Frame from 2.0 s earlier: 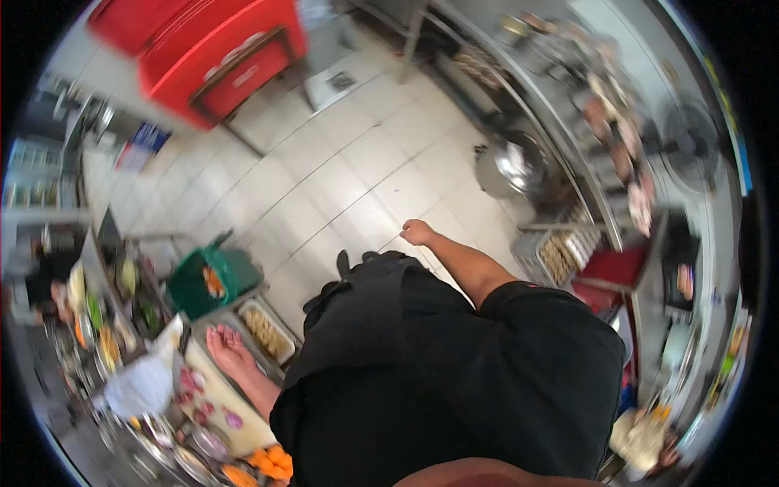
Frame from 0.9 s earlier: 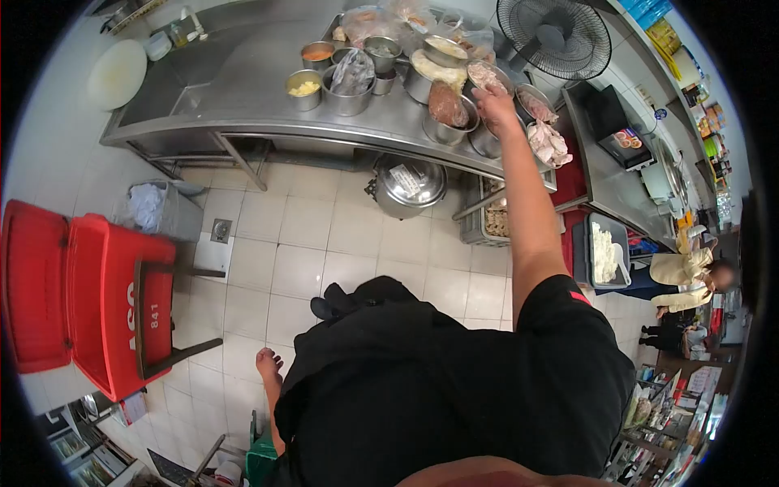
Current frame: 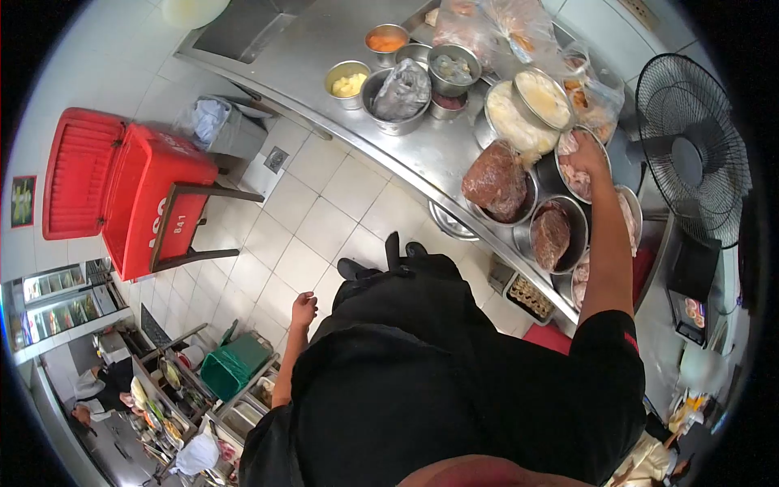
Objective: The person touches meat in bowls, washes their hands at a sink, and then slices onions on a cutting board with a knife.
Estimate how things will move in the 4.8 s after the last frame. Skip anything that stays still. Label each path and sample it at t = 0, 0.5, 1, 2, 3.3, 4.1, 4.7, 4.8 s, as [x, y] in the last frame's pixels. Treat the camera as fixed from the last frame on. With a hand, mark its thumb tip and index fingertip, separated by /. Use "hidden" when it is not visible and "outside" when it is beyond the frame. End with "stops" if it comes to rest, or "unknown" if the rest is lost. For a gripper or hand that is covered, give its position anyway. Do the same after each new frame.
left hand: [315, 298]/[313, 293] [319, 301]/[317, 296] [307, 285]/[305, 280] [323, 288]/[321, 282] [332, 316]/[329, 313] [293, 320]/[293, 319] [241, 292]/[242, 291] [237, 286]/[237, 285]
right hand: [563, 160]/[574, 131] [582, 167]/[587, 158] [577, 164]/[579, 167] [576, 173]/[579, 180] [587, 155]/[590, 145] outside outside outside

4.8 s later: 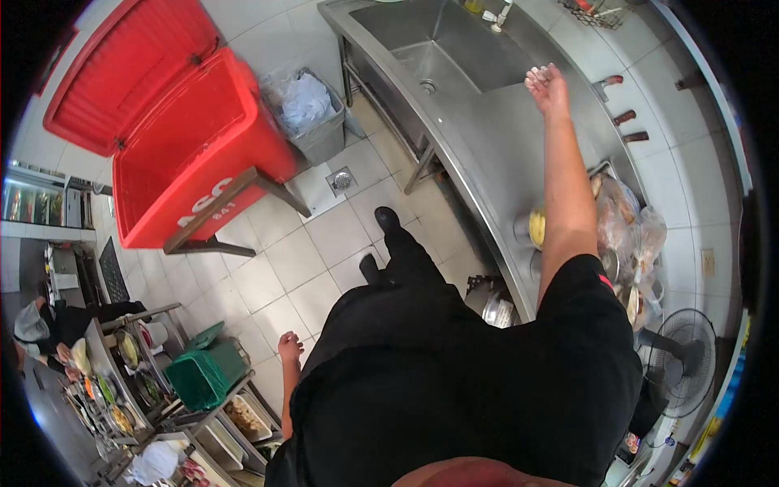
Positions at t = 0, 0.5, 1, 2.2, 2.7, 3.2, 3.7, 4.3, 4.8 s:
white swivel faucet: [504, 12] [504, 12] [516, 9] [496, 33] [507, 17] [519, 9] [526, 9] [540, 11] hidden
left hand: [295, 333]/[293, 330] [283, 242]/[281, 241] [296, 204]/[294, 205] [295, 192]/[293, 192] [291, 199]/[289, 200] [301, 225]/[297, 228] [304, 224]/[302, 225] [305, 217]/[305, 211] [310, 290]/[310, 285]
right hand: [549, 64]/[540, 68] [497, 21]/[490, 28] [493, 18]/[485, 18] [499, 42]/[498, 42] [479, 24]/[485, 22] [485, 17]/[487, 16] [440, 85]/[447, 83] [546, 126]/[550, 127] [591, 173]/[596, 170]

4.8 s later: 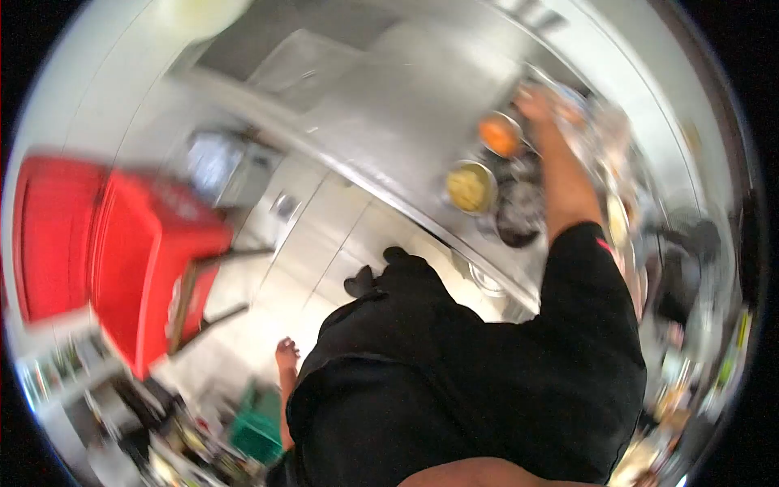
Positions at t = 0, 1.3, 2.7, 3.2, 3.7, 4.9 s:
piece of cooked pork belly: [527, 95] [272, 336] outside outside stops
left hand: [292, 339]/[291, 334] [329, 450]/[324, 450] outside outside outside outside
right hand: [513, 95]/[519, 88] [268, 324]/[256, 323] outside outside outside outside

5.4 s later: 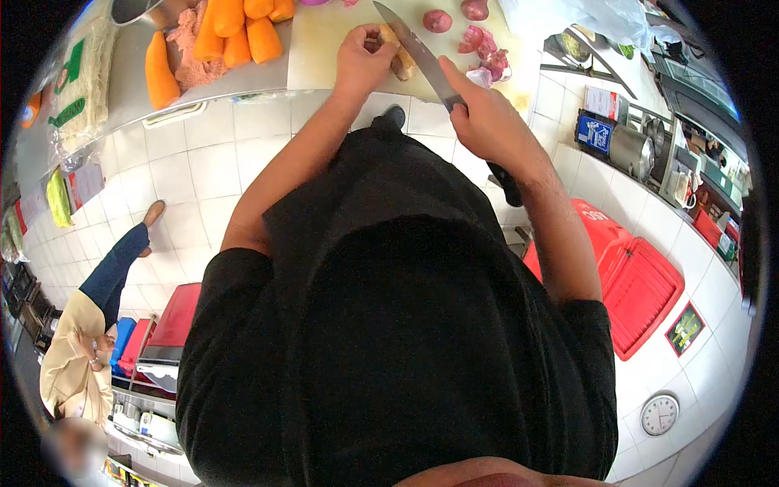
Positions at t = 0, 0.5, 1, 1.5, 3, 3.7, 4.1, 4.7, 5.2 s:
black-handled kitchen knife: [435, 77] [437, 74] [432, 77] [416, 66] [433, 76] [438, 92] [419, 69] [428, 81] [422, 82]
piece of cooked pork belly: [397, 54] [403, 54] [414, 71] [406, 55] [395, 66] [397, 65] [394, 65] [403, 61] [392, 68]
left hand: [397, 43]/[382, 33] [402, 44]/[385, 34] [408, 56]/[396, 45] [402, 43]/[390, 34] [393, 80]/[386, 55] [399, 80]/[389, 52] [400, 76]/[385, 53] [403, 80]/[387, 56] [395, 82]/[382, 62]
right hand: [459, 107]/[446, 58] [450, 97]/[434, 50] [451, 125]/[447, 76] [425, 102]/[424, 52] [466, 138]/[456, 93] [473, 138]/[448, 94] [467, 132]/[440, 86] [460, 131]/[441, 84] [455, 131]/[434, 87]

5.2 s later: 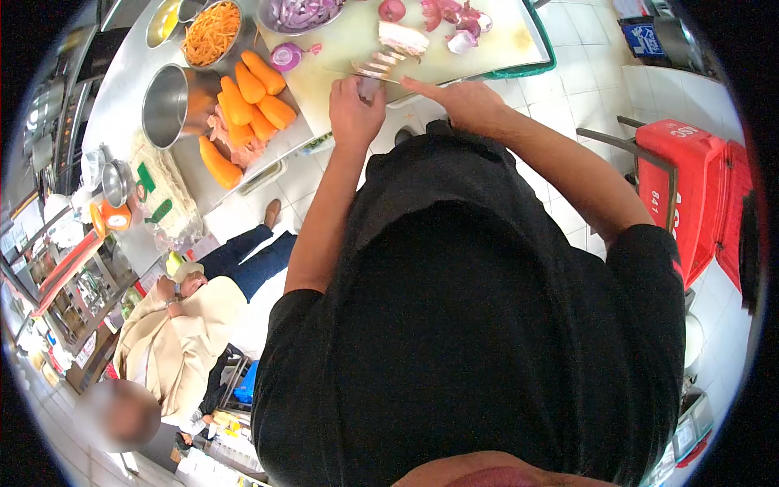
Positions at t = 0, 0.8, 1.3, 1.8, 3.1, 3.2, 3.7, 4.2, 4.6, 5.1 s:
black-handled kitchen knife: [389, 82] [380, 89] [378, 98] [387, 81] [410, 100] [406, 109] [386, 110] outside outside [484, 75]
piece of cooked pork belly: [371, 82] [368, 82] [369, 89] [374, 69] [362, 50] [362, 55] [330, 45] outside hidden hidden
left hand: [381, 91]/[360, 82] [376, 95]/[357, 88] [373, 102]/[357, 94] [365, 98]/[346, 83] [381, 60]/[362, 44] [381, 58]/[362, 42] [334, 50]/[319, 40] outside outside [345, 43]/[348, 30]
right hand: [455, 104]/[406, 78] [446, 115]/[398, 87] [439, 126]/[393, 96] [449, 103]/[417, 78] [421, 124]/[421, 122] [414, 127]/[413, 125] [399, 127]/[398, 119] outside outside [516, 111]/[521, 106]

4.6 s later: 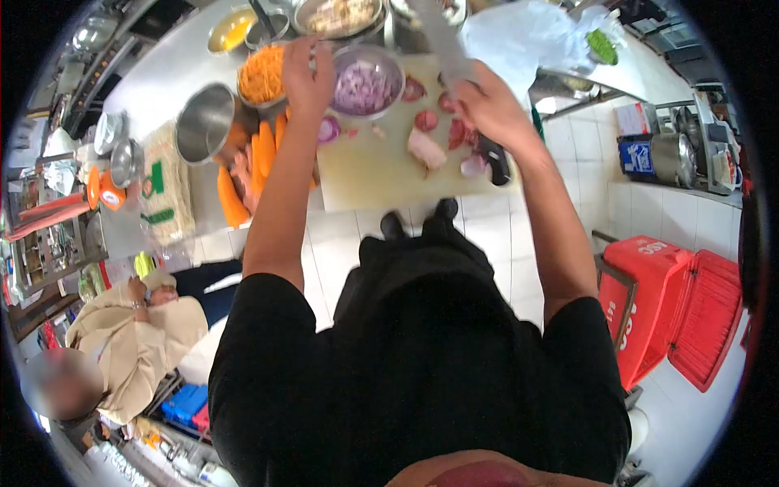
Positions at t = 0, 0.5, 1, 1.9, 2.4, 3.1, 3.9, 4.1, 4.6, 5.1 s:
black-handled kitchen knife: [455, 67] [486, 205] [484, 213] [485, 199] [470, 201] [449, 187] [429, 175] [432, 182] [426, 185] [411, 177]
cut half of pork belly: [426, 150] [426, 150] [426, 150] [426, 154] [413, 174] [420, 169] [417, 167] [416, 170] [410, 171] [406, 174]
left hand: [327, 51]/[326, 43] [382, 140]/[389, 128] [337, 63]/[332, 54] [428, 174]/[417, 153] [402, 190]/[405, 168] [412, 183]/[418, 168] [412, 183]/[413, 169] [411, 185]/[411, 171] [410, 186]/[408, 170] [407, 184]/[402, 171]
right hand: [456, 83]/[450, 81] [502, 241]/[507, 238] [500, 245]/[504, 242] [502, 237]/[505, 227] [494, 243]/[485, 207] [484, 232]/[460, 197] [468, 216]/[442, 180] [472, 226]/[446, 187] [468, 229]/[441, 188] [455, 220]/[430, 184]

